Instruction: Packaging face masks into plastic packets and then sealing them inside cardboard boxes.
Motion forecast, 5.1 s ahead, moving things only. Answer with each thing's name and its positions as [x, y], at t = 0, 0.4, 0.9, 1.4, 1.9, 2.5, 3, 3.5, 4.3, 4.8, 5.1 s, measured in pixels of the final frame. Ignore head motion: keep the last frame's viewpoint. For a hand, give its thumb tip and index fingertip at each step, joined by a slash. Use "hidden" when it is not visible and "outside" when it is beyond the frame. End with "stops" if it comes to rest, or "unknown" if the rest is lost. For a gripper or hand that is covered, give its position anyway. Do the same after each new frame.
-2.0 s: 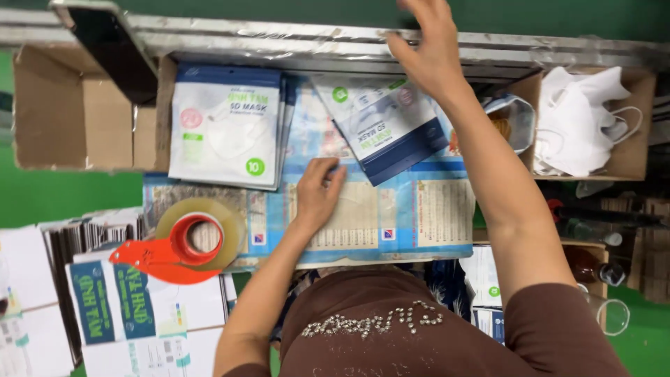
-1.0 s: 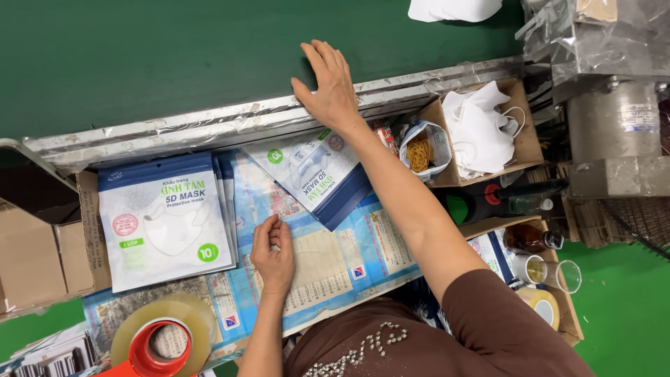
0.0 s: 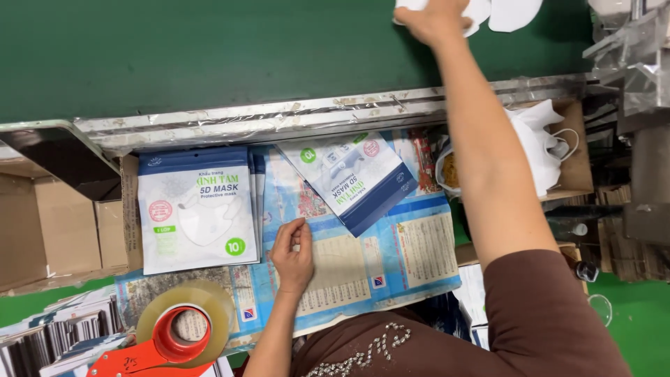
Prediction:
stack of white face masks: [445, 13] [376, 71] [339, 259] [344, 266] [375, 308] [422, 223] [421, 225] [422, 233] hidden hidden hidden
blue and white mask packet: [351, 178] [351, 178] [351, 178] [351, 178] [351, 178] [336, 176] [340, 174] [350, 197] [364, 277] [402, 285] [376, 283]
left hand: [306, 226]/[303, 220] [311, 225]/[301, 214] [343, 282]/[334, 251] [357, 311]/[346, 277] [370, 317]/[374, 292] [359, 216]/[361, 207] [358, 211]/[360, 206] [377, 236]/[374, 236] [421, 311]/[416, 281] [398, 298]/[394, 287] [365, 298]/[357, 296]
right hand: [400, 17]/outside [405, 85]/[401, 59] [352, 284]/[352, 235] [362, 284]/[364, 253] [375, 294]/[371, 265] [398, 233]/[393, 218] [398, 239]/[397, 222] [388, 244]/[385, 228] [382, 275]/[376, 264] [410, 288]/[410, 272] [399, 298]/[397, 293]

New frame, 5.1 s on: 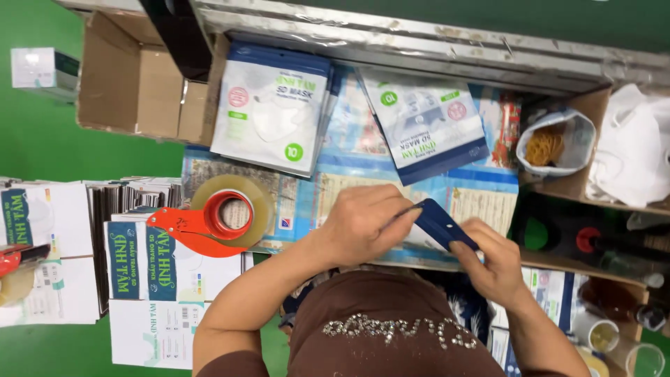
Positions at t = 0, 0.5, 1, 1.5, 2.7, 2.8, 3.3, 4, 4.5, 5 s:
blue and white mask packet: [427, 225] [285, 99] [167, 101] [179, 287] stops
printed white and blue cardboard box: [167, 291] [167, 291] [167, 291] [189, 272] outside [86, 367] outside outside outside [108, 370]
red tape dispenser with clear tape: [220, 218] [220, 218] [220, 218] [220, 218] [220, 218] [220, 218] [220, 218] [220, 218] [220, 218] [271, 207]
left hand: [421, 220]/[413, 216] [309, 86]/[249, 57] [288, 107]/[237, 75] [128, 302]/[115, 304] outside/[109, 353] [102, 363]/[126, 341] outside [173, 352]/[148, 345] [119, 303]/[105, 309] [93, 305]/[101, 331]
right hand: [448, 245]/[448, 240] [371, 82]/[372, 81] [345, 96]/[351, 81] [284, 303]/[266, 285] [125, 322]/[107, 256] [89, 326]/[65, 257] [153, 294]/[93, 288] outside/[122, 340] [190, 344]/[159, 340] [274, 255]/[270, 216]

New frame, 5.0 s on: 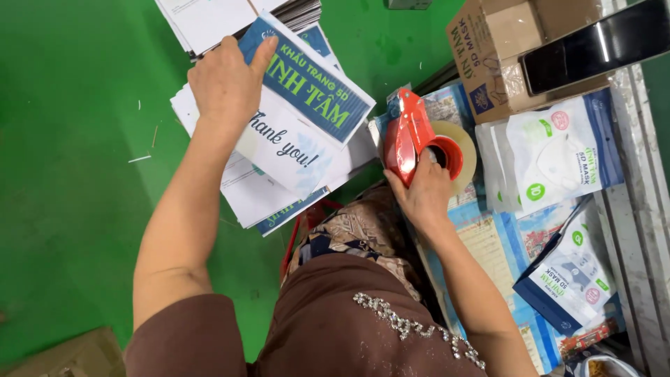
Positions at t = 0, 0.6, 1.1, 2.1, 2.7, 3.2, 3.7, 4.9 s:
printed white and blue cardboard box: [293, 110] [282, 150] [282, 150] [303, 138] [293, 113] [273, 113] [256, 117] [265, 87]
red tape dispenser with clear tape: [424, 147] [329, 128] [348, 142] [330, 109] [395, 182] [379, 167] [425, 136] [442, 136]
left hand: [273, 43]/[238, 63] [270, 87]/[256, 78] [272, 60]/[293, 90] [263, 85]/[239, 72] [243, 97]/[243, 74] [243, 99]/[230, 101] [223, 95]/[214, 102] unknown
right hand: [387, 175]/[424, 151] [361, 153]/[355, 136] [383, 174]/[376, 154] [345, 125]/[349, 77] [415, 194]/[410, 147] [360, 197]/[371, 154] [378, 177]/[407, 128] [299, 169]/[285, 154]

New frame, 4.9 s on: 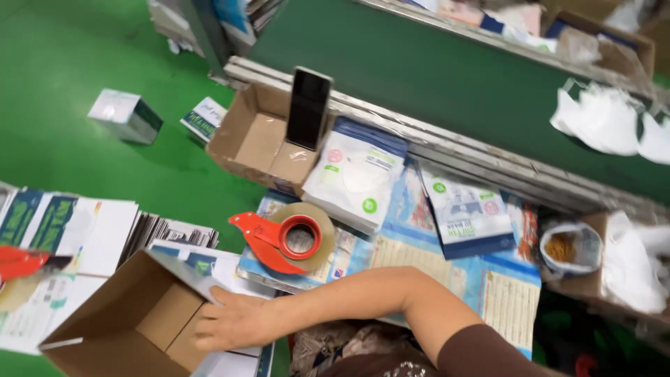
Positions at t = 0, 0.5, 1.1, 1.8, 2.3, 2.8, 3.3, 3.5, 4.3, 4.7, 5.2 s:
printed white and blue cardboard box: [136, 319] [262, 248] stops
stack of white face masks: [599, 120] [599, 120] [599, 120] [504, 130] [431, 248] [487, 257] [461, 295] [490, 262] [504, 253] [478, 237] [479, 271]
blue and white mask packet: [468, 213] [468, 213] [468, 213] [468, 213] [468, 213] [468, 213] [468, 213] [468, 213] [465, 177] [502, 165] [476, 231]
right hand: [223, 337]/[202, 340] [383, 281]/[372, 268] [470, 110]/[499, 60] [532, 155]/[533, 138] [440, 264]/[447, 236] [504, 278]/[491, 252] [458, 278]/[453, 250] [479, 262]/[481, 242] [487, 249]/[486, 240] [475, 235]/[481, 223] [468, 263]/[475, 247]

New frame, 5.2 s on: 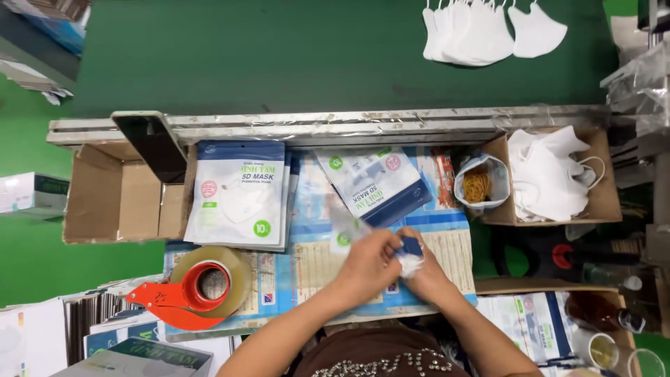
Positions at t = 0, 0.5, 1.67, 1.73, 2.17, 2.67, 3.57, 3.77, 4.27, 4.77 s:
blue and white mask packet: [377, 239] [390, 277] [343, 274] [345, 270] [223, 184] [226, 169] [216, 193] stops
stack of white face masks: [468, 34] [468, 34] [468, 34] [468, 34] [468, 34] [457, 22] [353, 246] [377, 250] [369, 276] [384, 302]
left hand: [395, 256]/[391, 240] [395, 272]/[390, 238] [349, 255]/[340, 256] [337, 249]/[329, 249] [236, 174]/[186, 150] [231, 167]/[212, 152] [354, 268]/[342, 218] [317, 277]/[348, 240] [367, 294]/[370, 269] [374, 301]/[384, 285]
right hand: [392, 262]/[395, 242] [394, 275]/[389, 263] [374, 287]/[380, 287] [376, 287]/[381, 286] [344, 195]/[340, 172] [400, 34]/outside [370, 280]/[370, 243] [391, 284]/[388, 251] [374, 285]/[378, 253] [376, 284]/[374, 246]

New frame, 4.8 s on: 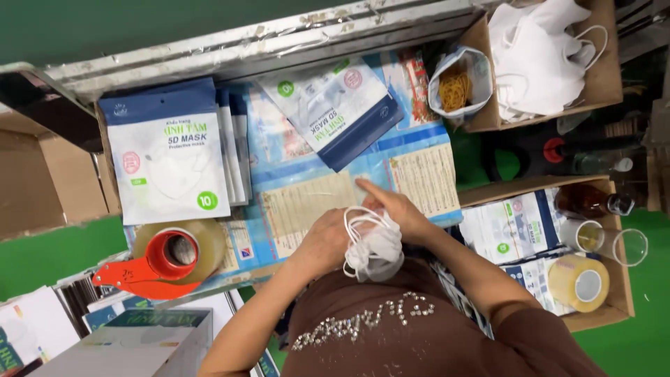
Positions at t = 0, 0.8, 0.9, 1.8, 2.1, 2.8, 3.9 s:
stack of white face masks: [374, 246] [419, 151] [420, 148] [399, 200] hidden hidden hidden
blue and white mask packet: [335, 108] [326, 112] [330, 107] [337, 189] [375, 219] [341, 214] [154, 144]
stack of filled mask packets: [177, 152] [177, 152] [177, 152] [177, 152] [177, 152] [177, 152] [177, 138]
left hand: [365, 244]/[373, 227] [356, 143]/[355, 142] [359, 142]/[357, 139] [382, 216]/[375, 198] [389, 232]/[374, 198] [315, 201]/[305, 210] [137, 147]/[147, 143]
right hand: [367, 226]/[359, 187] [397, 160]/[398, 142] [396, 160]/[397, 139] [379, 210]/[371, 194] [393, 222]/[388, 216] [373, 217]/[377, 215] [161, 169]/[169, 142]

